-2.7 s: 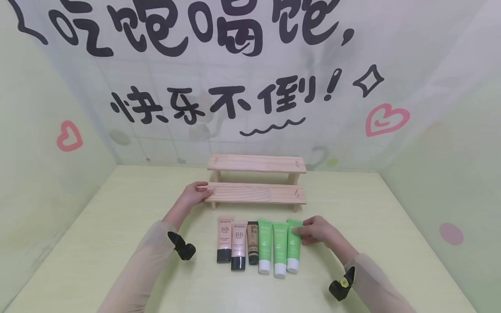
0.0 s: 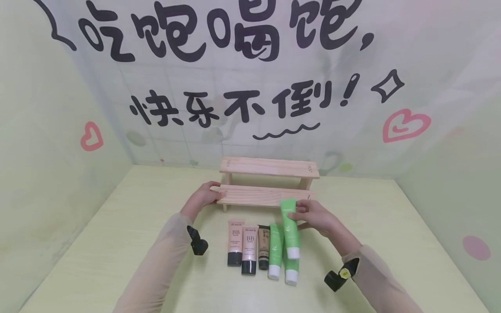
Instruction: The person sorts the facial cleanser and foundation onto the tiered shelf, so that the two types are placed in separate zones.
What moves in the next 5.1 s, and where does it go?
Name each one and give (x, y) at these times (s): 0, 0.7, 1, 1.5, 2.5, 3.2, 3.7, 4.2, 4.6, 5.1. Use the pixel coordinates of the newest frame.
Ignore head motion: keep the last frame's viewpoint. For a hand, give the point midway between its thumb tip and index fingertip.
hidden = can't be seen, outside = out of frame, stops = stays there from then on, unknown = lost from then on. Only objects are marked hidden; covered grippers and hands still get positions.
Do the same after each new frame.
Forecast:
green facial cleanser tube: (290, 228) (279, 214) (271, 208) (265, 198) (254, 175) (251, 160) (247, 151) (241, 146) stops
right hand: (290, 212) (278, 198) (271, 191) (265, 183) (255, 162) (254, 147) (249, 139) (243, 135) stops

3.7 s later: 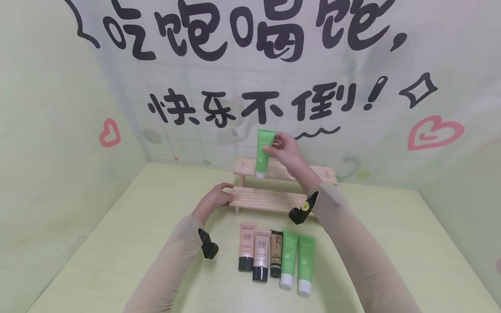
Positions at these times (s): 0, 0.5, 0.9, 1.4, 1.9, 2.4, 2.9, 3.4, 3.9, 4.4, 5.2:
green facial cleanser tube: (263, 153) (257, 148) stops
right hand: (267, 141) (260, 137) (257, 137) (258, 137) (260, 138) (275, 149) (285, 161) (291, 183) (301, 206) (315, 226) (310, 246)

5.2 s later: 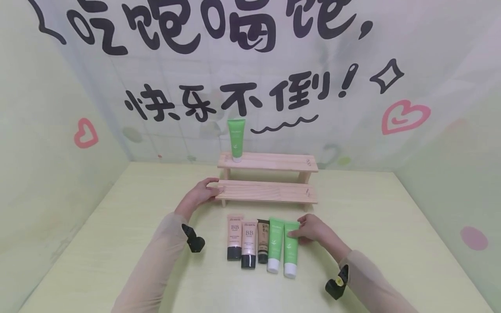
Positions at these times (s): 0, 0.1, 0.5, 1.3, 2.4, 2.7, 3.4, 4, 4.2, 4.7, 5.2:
green facial cleanser tube: (291, 250) (290, 249) (290, 249) (293, 248) (292, 232) (290, 227) (286, 211) (283, 197) (282, 192) (278, 183) (277, 170)
right hand: (295, 232) (293, 235) (292, 234) (294, 233) (291, 218) (289, 212) (288, 197) (286, 183) (285, 178) (281, 170) (280, 158)

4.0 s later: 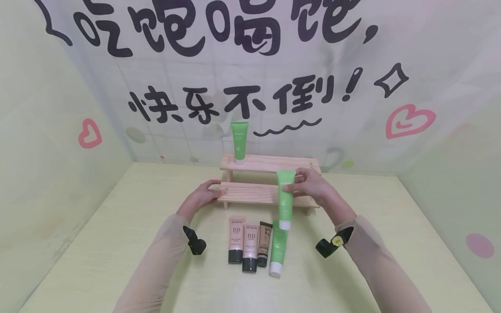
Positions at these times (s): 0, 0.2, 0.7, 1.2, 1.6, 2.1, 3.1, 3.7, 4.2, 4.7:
green facial cleanser tube: (286, 200) (285, 195) (281, 186) (280, 173) (278, 164) (277, 154) (275, 145) stops
right hand: (288, 186) (288, 181) (284, 173) (283, 161) (280, 152) (280, 142) (278, 133) (278, 135) (278, 137) (283, 141)

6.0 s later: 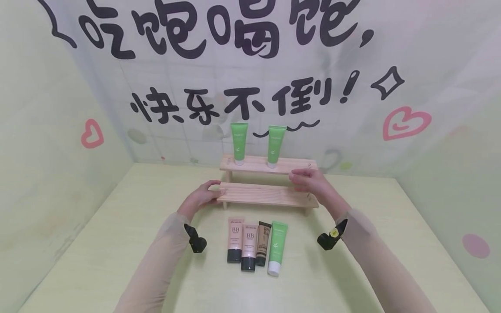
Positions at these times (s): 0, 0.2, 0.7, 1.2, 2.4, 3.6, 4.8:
green facial cleanser tube: (277, 248) (277, 248) (277, 248) (277, 248) (277, 248) (279, 248) (290, 239)
right hand: (293, 175) (292, 181) (288, 204) (285, 218) (281, 230) (280, 231) (290, 222)

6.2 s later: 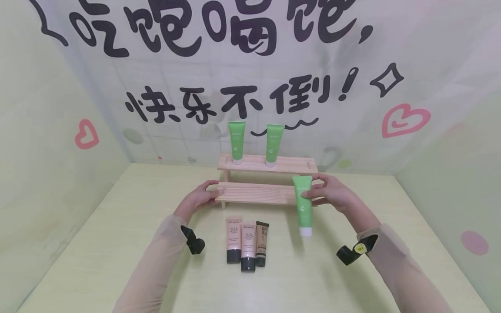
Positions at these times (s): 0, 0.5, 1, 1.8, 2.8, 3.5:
green facial cleanser tube: (304, 205) (307, 188) (308, 175) (308, 151) (307, 145) (306, 146)
right hand: (306, 190) (311, 174) (313, 162) (315, 138) stops

